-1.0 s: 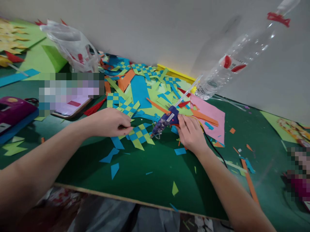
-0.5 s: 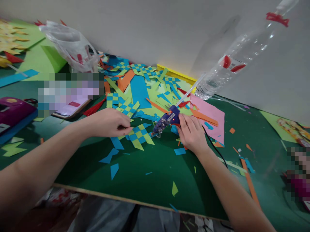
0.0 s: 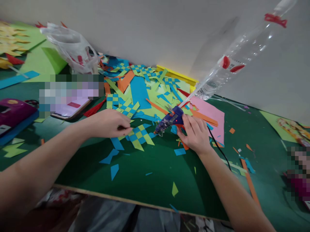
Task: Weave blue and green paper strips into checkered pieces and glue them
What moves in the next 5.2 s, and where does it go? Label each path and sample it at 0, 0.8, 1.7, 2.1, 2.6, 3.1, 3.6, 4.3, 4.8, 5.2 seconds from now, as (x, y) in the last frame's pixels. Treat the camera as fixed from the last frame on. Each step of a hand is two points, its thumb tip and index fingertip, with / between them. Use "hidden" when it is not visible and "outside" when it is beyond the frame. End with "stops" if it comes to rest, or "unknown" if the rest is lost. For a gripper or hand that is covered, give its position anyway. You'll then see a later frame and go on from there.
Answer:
blue hot glue gun: (172, 118) (224, 112) (224, 118) stops
left hand: (130, 129)/(120, 134) (131, 129)/(120, 134) (132, 116)/(129, 105) (134, 119)/(131, 104) (131, 114)/(129, 105) (128, 108)/(125, 107) (127, 107)/(129, 102) (128, 116)/(130, 108) (129, 110)/(127, 109) (126, 104)/(125, 103)
right hand: (178, 129)/(182, 114) (218, 117)/(230, 115) (211, 114)/(221, 106) (192, 121)/(194, 108) (194, 120)/(195, 109) (194, 120)/(194, 110) (194, 121)/(193, 109) (194, 121)/(193, 110) stops

